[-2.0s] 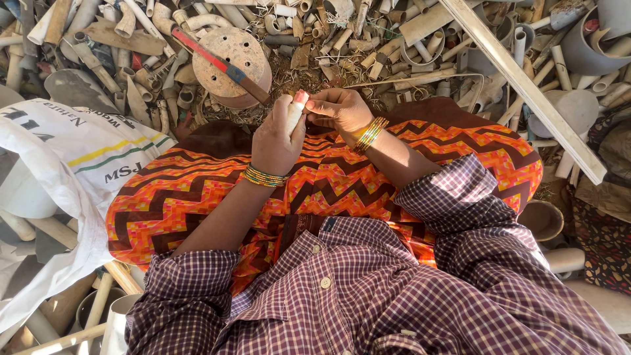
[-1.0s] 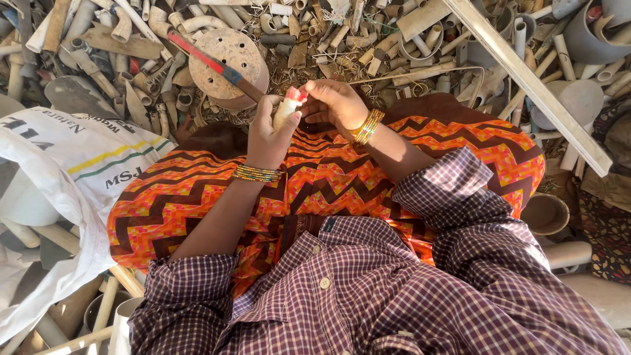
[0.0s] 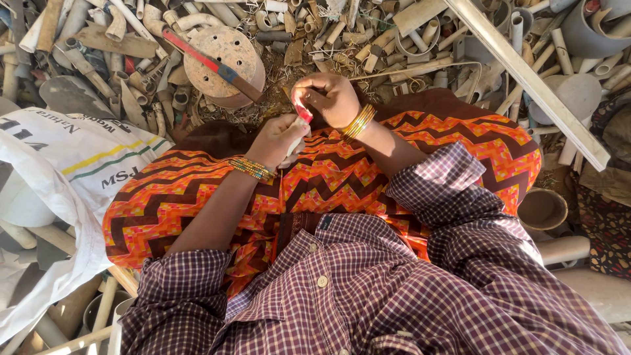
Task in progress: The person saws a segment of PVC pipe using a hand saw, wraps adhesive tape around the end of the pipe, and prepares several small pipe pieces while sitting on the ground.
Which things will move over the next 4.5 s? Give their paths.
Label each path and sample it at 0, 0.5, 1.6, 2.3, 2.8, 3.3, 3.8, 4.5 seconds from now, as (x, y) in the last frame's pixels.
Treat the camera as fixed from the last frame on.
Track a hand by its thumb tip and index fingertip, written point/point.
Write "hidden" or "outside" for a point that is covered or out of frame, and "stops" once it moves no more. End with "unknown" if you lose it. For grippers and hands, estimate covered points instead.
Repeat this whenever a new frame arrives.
short cream PVC pipe piece: (296, 138) (267, 105) (177, 85) (297, 67) (335, 3) outside (269, 28) (308, 17)
red adhesive tape strip: (303, 112) (294, 78) (391, 42) (255, 109) (175, 148) hidden hidden hidden
left hand: (303, 124)/(304, 132) (272, 94)/(278, 105) (179, 72)/(194, 84) (284, 52)/(306, 43) outside outside (255, 14)/(278, 16) (307, 10)/(304, 13)
right hand: (303, 92)/(296, 91) (326, 73)/(324, 71) (488, 9)/(455, 2) (299, 49)/(300, 45) (162, 145)/(162, 149) (154, 127)/(148, 126) outside/(251, 5) outside

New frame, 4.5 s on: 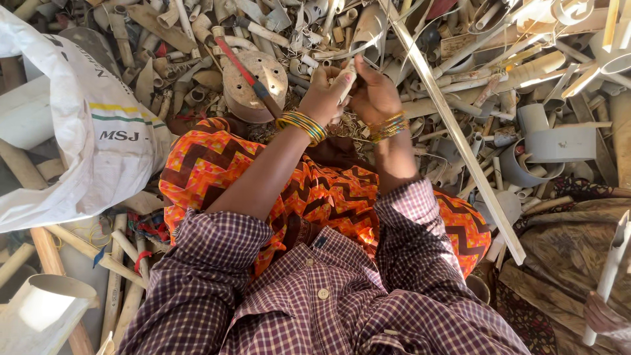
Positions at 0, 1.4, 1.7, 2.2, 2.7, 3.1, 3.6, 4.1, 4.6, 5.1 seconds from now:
short cream PVC pipe piece: (345, 81) (179, 28) outside hidden hidden hidden hidden hidden hidden hidden
short white PVC pipe piece: hidden (336, 109) (332, 113) (333, 116) (337, 121) (339, 123) (338, 124) (330, 127) (339, 134) (349, 126)
red adhesive tape strip: hidden hidden (331, 112) (335, 116) (334, 122) (334, 126) (330, 131) (327, 127) (326, 124) (333, 117)
left hand: (348, 75)/(342, 76) (192, 33)/(164, 13) outside (279, 87)/(275, 68) (335, 133)/(330, 117) (323, 129)/(326, 122) (322, 132)/(315, 134) (319, 126)/(317, 123) (305, 116)/(308, 117) (306, 110)/(311, 115)
right hand: (363, 56)/(351, 61) (343, 119)/(354, 111) (338, 118)/(347, 114) (353, 115)/(351, 114) (346, 121)/(338, 119) (340, 123)/(336, 123) (334, 128)/(331, 130) (343, 120)/(334, 123) (356, 121)/(341, 120) (369, 109)/(356, 109)

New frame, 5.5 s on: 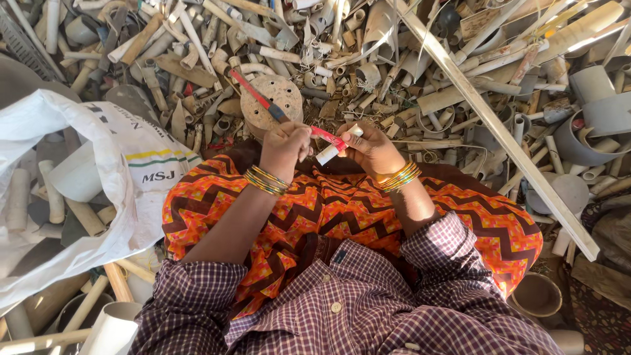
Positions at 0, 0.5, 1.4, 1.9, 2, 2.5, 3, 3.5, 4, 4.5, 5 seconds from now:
short white PVC pipe piece: (339, 145) (352, 150) (327, 173) (373, 113) (366, 117) (332, 135) (331, 129) (321, 131) (351, 118) (325, 129) (394, 88)
red adhesive tape strip: (328, 137) (330, 131) (308, 143) (340, 135) (343, 148) (334, 138) (330, 135) (321, 138) (340, 156) (321, 143) (305, 132)
left hand: (308, 131)/(314, 137) (290, 118)/(296, 123) (275, 119)/(278, 124) (274, 116)/(286, 119) (271, 114)/(282, 114) (327, 145)/(329, 144) (321, 146)/(323, 150) (315, 145)/(320, 150) (332, 166)/(332, 166) (321, 138)/(305, 152) (304, 137)/(303, 141)
right hand: (347, 134)/(341, 132) (369, 148)/(358, 135) (340, 180)/(341, 166) (392, 114)/(377, 119) (387, 115)/(370, 121) (350, 132)/(336, 136) (335, 142)/(339, 119) (331, 145)/(332, 123) (352, 135)/(356, 126) (335, 149)/(339, 123) (410, 100)/(387, 100)

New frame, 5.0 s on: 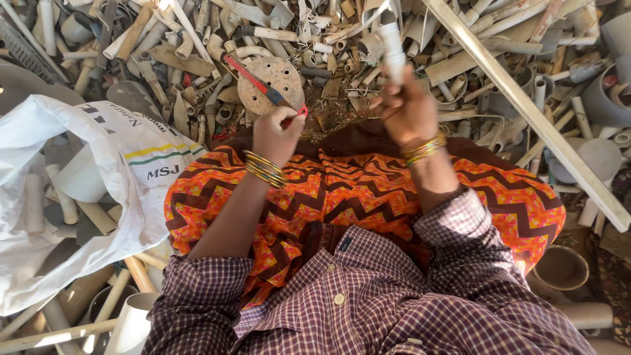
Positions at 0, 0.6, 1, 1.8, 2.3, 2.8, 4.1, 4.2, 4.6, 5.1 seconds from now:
short white PVC pipe piece: (393, 54) (373, 72) (368, 75) (367, 84) (367, 87) (368, 87) (365, 96) stops
red adhesive tape strip: (302, 111) (126, 190) (209, 241) hidden hidden hidden hidden hidden hidden hidden
left hand: (301, 116)/(301, 121) (135, 202)/(136, 193) (201, 247)/(198, 245) (216, 265)/(221, 265) (224, 264)/(215, 271) (202, 271)/(202, 271) (179, 267)/(178, 271) (180, 266)/(179, 269) (187, 264)/(182, 264) (192, 263)/(190, 263)
right hand: (411, 66)/(386, 69) (390, 81)/(378, 91) (387, 83)/(376, 93) (384, 89)/(374, 100) (383, 92)/(374, 101) (384, 92)/(374, 102) (379, 98)/(370, 108) stops

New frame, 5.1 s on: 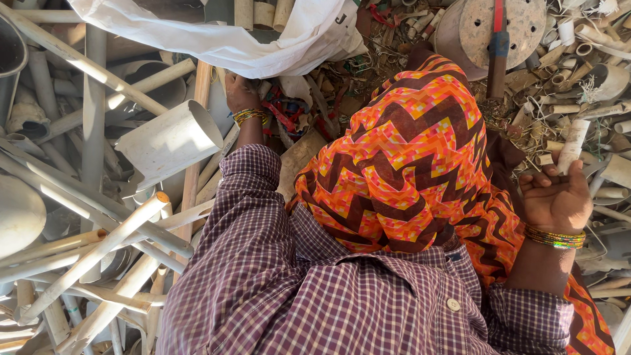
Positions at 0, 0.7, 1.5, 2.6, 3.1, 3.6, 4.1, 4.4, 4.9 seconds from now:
short white PVC pipe piece: (573, 146) (571, 148) (584, 152) outside outside outside (580, 78) (531, 16) (512, 19)
red-bladed hand saw with wooden handle: (498, 35) (498, 35) (498, 35) (533, 21) (592, 54) outside outside outside (542, 43)
left hand: (250, 81)/(250, 79) (252, 85)/(253, 79) (466, 90)/(461, 80) outside outside outside (573, 99)/(567, 71) (531, 34)/(525, 19) (509, 34)/(508, 12)
right hand: (581, 162)/(560, 160) (580, 165)/(559, 159) (584, 175)/(599, 156) (491, 80)/(514, 67) (551, 88)/(547, 89) outside (626, 101)/outside outside (522, 100)/(560, 56)

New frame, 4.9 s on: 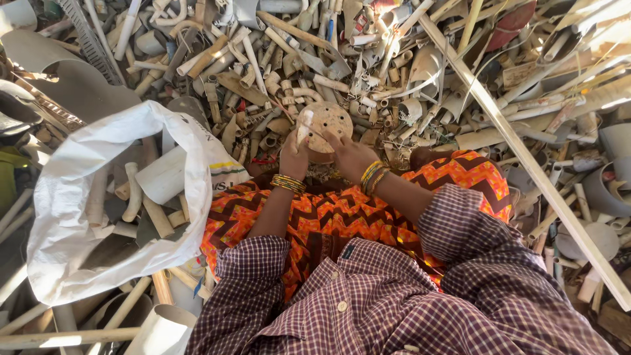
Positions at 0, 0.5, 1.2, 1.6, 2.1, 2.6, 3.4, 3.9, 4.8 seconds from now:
short white PVC pipe piece: (303, 129) (312, 133) (323, 139) (328, 145) (327, 152) stops
red-bladed hand saw with wooden handle: (314, 131) hidden hidden (334, 134) (335, 135) (336, 137) hidden hidden hidden
left hand: (307, 136)/(300, 128) (312, 142)/(303, 132) (318, 152)/(311, 134) (322, 155)/(318, 138) (324, 163)/(320, 150) (322, 159)/(319, 154) (324, 162)/(319, 149) (323, 157)/(320, 145) (315, 153)/(322, 156)
right hand: (337, 156)/(329, 129) (340, 156)/(331, 132) (348, 167)/(344, 139) (343, 165)/(347, 145) (341, 175)/(342, 156) (340, 175)/(344, 159) (337, 176)/(343, 161) (336, 175)/(339, 154) (336, 174)/(342, 159)

